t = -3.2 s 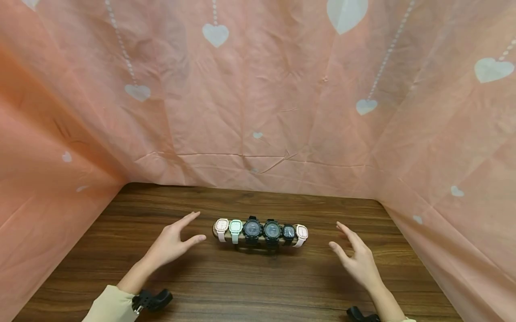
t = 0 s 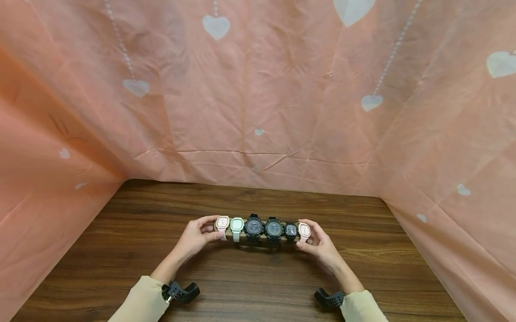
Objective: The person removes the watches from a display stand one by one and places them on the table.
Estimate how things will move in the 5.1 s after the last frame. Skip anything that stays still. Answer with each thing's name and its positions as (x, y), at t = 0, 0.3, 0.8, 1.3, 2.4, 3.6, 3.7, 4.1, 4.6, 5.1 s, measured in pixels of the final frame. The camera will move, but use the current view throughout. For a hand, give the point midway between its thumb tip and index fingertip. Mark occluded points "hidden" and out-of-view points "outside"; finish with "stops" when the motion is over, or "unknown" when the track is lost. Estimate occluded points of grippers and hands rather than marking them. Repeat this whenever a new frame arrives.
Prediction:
pink square watch: (304, 231) (305, 231) (310, 234) (312, 238) (314, 249) (294, 260) (292, 261) (287, 265) (283, 270) (279, 271)
right hand: (303, 233) (305, 233) (312, 236) (315, 241) (316, 251) (297, 262) (295, 262) (289, 266) (284, 270) (281, 271)

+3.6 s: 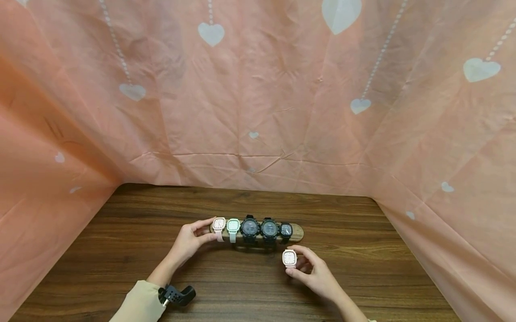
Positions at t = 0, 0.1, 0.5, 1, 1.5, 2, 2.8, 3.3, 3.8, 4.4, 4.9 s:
pink square watch: (289, 259) (288, 260) (283, 264) (279, 268) (276, 270) (274, 272) (279, 275) stops
right hand: (292, 260) (290, 260) (285, 264) (281, 269) (277, 270) (275, 272) (286, 260) (295, 254) (308, 242) (307, 233) (299, 231)

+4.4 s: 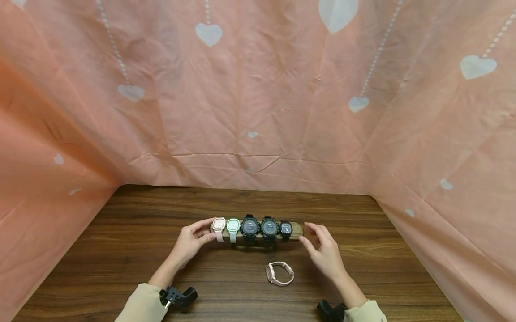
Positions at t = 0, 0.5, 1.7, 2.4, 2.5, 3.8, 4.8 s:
right hand: (307, 232) (299, 230) (291, 231) (287, 230) (286, 229) (290, 231) (292, 231)

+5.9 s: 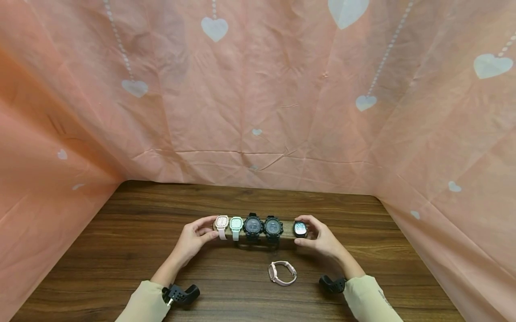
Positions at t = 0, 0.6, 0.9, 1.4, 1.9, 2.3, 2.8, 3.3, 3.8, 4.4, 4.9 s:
small black square watch: (300, 229) (304, 229) (306, 230) (309, 232) (312, 235) (314, 238) (315, 242) (315, 246) (312, 253) (310, 260) (309, 267)
right hand: (301, 231) (305, 230) (307, 231) (310, 233) (313, 236) (315, 239) (317, 243) (316, 247) (314, 253) (311, 262) (309, 268)

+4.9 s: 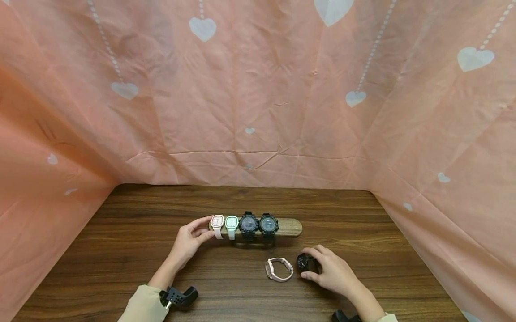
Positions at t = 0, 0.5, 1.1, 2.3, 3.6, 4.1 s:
right hand: (305, 264) (303, 269) (304, 262) (306, 236) (289, 228) (282, 228)

